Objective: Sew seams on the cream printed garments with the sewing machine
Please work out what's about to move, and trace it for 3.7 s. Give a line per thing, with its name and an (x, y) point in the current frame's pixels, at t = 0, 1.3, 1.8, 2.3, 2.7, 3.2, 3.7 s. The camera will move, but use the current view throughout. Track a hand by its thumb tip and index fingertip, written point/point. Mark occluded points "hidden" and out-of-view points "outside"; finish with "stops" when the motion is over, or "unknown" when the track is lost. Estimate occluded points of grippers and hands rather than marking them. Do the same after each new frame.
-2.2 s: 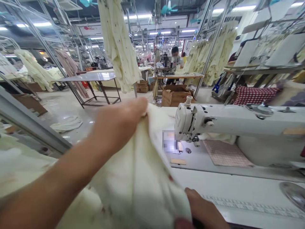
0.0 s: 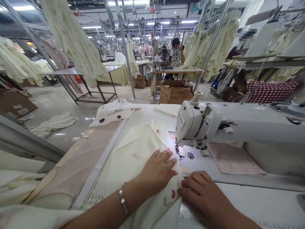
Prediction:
cream printed garment: (141, 169) (147, 156) (133, 171) (130, 178) (123, 181) (129, 177) (126, 178)
left hand: (176, 171)/(177, 160) (171, 142)/(170, 136) (161, 188)/(164, 185) (138, 177)/(143, 160) (174, 168)/(171, 169) (176, 162)/(171, 166) (184, 181)/(178, 181)
right hand: (187, 190)/(180, 194) (181, 162)/(174, 159) (132, 151)/(129, 140) (147, 221)/(150, 204) (187, 179)/(177, 179) (184, 184)/(177, 177) (200, 171)/(193, 170)

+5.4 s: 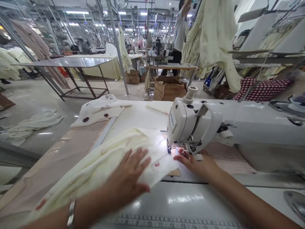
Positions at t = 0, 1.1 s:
cream printed garment: (114, 169) (140, 193)
left hand: (153, 190)/(155, 164) (171, 172)/(169, 161)
right hand: (176, 156)/(181, 156) (177, 179)/(174, 155)

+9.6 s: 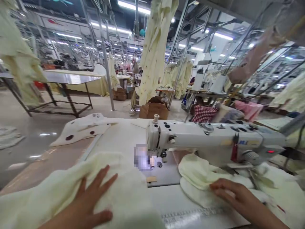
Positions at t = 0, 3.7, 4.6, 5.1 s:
cream printed garment: (102, 191) (109, 191) (114, 181) (116, 158)
small rounded cream printed fabric piece: (203, 178) (210, 183) stops
left hand: (113, 208)/(118, 176) (155, 202)/(150, 178) (145, 174)/(147, 160) (141, 147)/(144, 139)

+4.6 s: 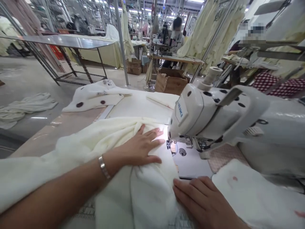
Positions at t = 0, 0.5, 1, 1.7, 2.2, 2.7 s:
cream printed garment: (124, 162) (126, 134) (108, 172) (82, 192) (86, 188) (125, 214)
left hand: (162, 161)/(166, 143) (158, 126)/(162, 116) (162, 151)/(158, 145) (102, 205)/(134, 201) (118, 204)/(138, 206) (113, 152)/(127, 162)
right hand: (188, 198)/(175, 190) (172, 158)/(167, 153) unknown

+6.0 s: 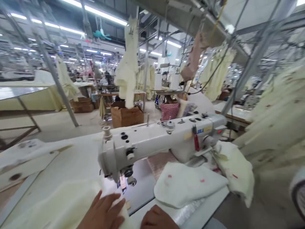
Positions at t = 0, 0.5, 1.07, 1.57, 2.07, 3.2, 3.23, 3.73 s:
cream printed garment: (76, 207) outside outside outside outside outside outside outside

